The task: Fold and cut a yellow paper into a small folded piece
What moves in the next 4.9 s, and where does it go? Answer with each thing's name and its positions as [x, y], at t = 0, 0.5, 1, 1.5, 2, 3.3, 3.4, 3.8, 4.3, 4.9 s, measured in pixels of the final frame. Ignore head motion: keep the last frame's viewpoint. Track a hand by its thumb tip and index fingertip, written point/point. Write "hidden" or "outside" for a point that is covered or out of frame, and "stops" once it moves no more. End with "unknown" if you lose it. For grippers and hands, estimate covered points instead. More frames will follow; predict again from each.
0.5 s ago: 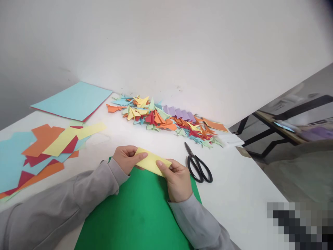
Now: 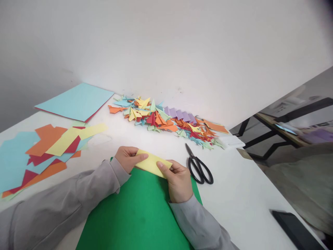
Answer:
folded yellow paper: [153, 164] [153, 172] [155, 184] [157, 176] [158, 176] [151, 178] [151, 176] [151, 177] [151, 182] [154, 175]
left hand: [149, 155]/[149, 158] [151, 161]/[149, 162] [154, 171]/[152, 171] [156, 170]/[150, 164] [155, 161]/[151, 160] [152, 158]/[150, 158] [151, 156]/[149, 156] [151, 157]/[150, 157] [153, 161]/[152, 161] [155, 162]/[149, 163]
right hand: [158, 163]/[157, 163] [158, 165]/[156, 164] [153, 173]/[157, 178] [157, 167]/[160, 172] [158, 167]/[160, 171] [151, 174]/[155, 172] [152, 174]/[155, 171] [151, 175]/[156, 175] [151, 173]/[156, 176] [155, 167]/[158, 171]

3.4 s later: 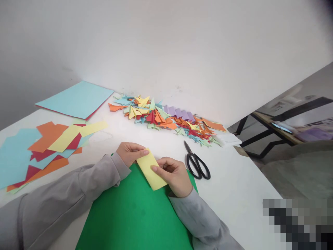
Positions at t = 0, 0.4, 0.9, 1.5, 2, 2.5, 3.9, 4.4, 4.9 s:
folded yellow paper: [151, 170] [151, 171] [151, 176] [154, 170] [155, 168] [155, 166] [158, 161] [159, 159] [161, 156]
left hand: [151, 152]/[149, 152] [151, 153]/[150, 153] [152, 157]/[152, 157] [155, 158]/[149, 158] [151, 146]/[150, 157] [158, 162]/[155, 164] [158, 166]/[152, 173] [158, 169]/[154, 173] [160, 168]/[158, 162]
right hand: [152, 168]/[155, 166] [151, 169]/[155, 169] [151, 167]/[155, 171] [155, 162]/[157, 166] [156, 160]/[158, 165] [158, 159]/[159, 163] [163, 155]/[164, 160] [164, 155]/[165, 159] [167, 152]/[167, 157]

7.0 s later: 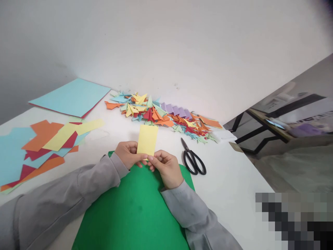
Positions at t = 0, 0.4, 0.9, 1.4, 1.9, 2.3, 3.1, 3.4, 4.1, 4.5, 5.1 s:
folded yellow paper: [147, 142] [148, 142] [147, 141] [146, 141] [151, 141] [153, 142] [147, 151] [145, 146] [148, 146] [149, 150] [152, 150]
left hand: [151, 156]/[147, 153] [151, 156]/[147, 152] [151, 156]/[147, 152] [151, 155]/[147, 150] [154, 155]/[147, 154] [154, 152]/[143, 157] [151, 165]/[153, 163] [151, 160]/[148, 164] [150, 150]/[140, 164] [150, 149]/[140, 161] [149, 148]/[140, 159]
right hand: [148, 157]/[150, 159] [149, 157]/[151, 159] [149, 157]/[150, 159] [147, 161]/[149, 159] [151, 154]/[153, 158] [151, 155]/[154, 158] [157, 156]/[162, 160] [154, 157]/[154, 163] [145, 162]/[149, 173] [143, 162]/[144, 168] [146, 161]/[146, 165]

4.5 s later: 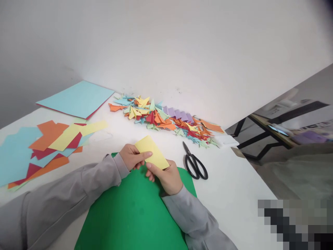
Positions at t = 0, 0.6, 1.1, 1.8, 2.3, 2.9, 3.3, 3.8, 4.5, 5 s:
folded yellow paper: [152, 153] [154, 153] [156, 154] [156, 152] [156, 153] [157, 153] [151, 150] [151, 153] [148, 147] [151, 152]
left hand: [153, 152]/[142, 163] [152, 150]/[143, 161] [148, 144]/[141, 160] [152, 155]/[143, 160] [150, 149]/[138, 154] [146, 143]/[139, 152] [155, 162]/[151, 166] [153, 165]/[149, 165] [150, 158]/[147, 157] [154, 163]/[152, 164]
right hand: [146, 164]/[147, 171] [149, 163]/[148, 167] [148, 162]/[148, 167] [149, 160]/[149, 165] [148, 161]/[148, 168] [149, 161]/[149, 166] [154, 157]/[155, 164] [153, 160]/[160, 169] [172, 151]/[174, 161] [153, 159]/[156, 164]

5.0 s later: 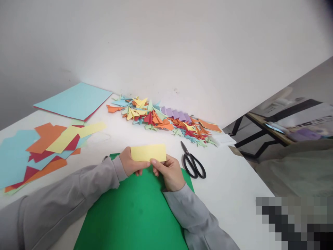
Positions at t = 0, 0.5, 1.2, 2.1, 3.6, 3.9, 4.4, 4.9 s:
folded yellow paper: [149, 153] [150, 153] [156, 151] [158, 150] [158, 151] [151, 158] [152, 159] [153, 151]
left hand: [151, 164]/[150, 165] [149, 163]/[144, 167] [148, 160]/[145, 161] [150, 158]/[142, 162] [145, 155]/[149, 157] [146, 159]/[151, 161] [145, 155]/[149, 158] [140, 148]/[143, 151]
right hand: [151, 159]/[154, 164] [151, 160]/[155, 167] [157, 156]/[161, 164] [159, 156]/[165, 165] [165, 152]/[167, 146] [153, 164]/[148, 163] [158, 161]/[155, 160] [173, 153]/[169, 152]

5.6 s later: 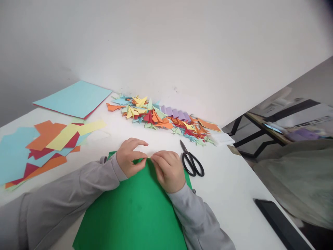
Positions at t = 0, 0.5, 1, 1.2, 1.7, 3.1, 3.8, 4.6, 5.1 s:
folded yellow paper: [150, 156] [151, 153] [155, 149] [150, 149] [151, 154] [155, 157] [155, 156] [150, 164] [149, 166]
left hand: [145, 157]/[148, 159] [141, 152]/[146, 154] [147, 154]/[149, 155] [153, 158]/[152, 165] [149, 152]/[146, 155] [149, 161]/[152, 157] [151, 156]/[147, 154] [151, 159]/[149, 159] [150, 161]/[147, 161]
right hand: [154, 160]/[150, 159] [161, 156]/[157, 156] [163, 154]/[161, 153] [151, 161]/[150, 160] [157, 154]/[157, 150] [157, 157]/[156, 156] [151, 158]/[152, 158] stops

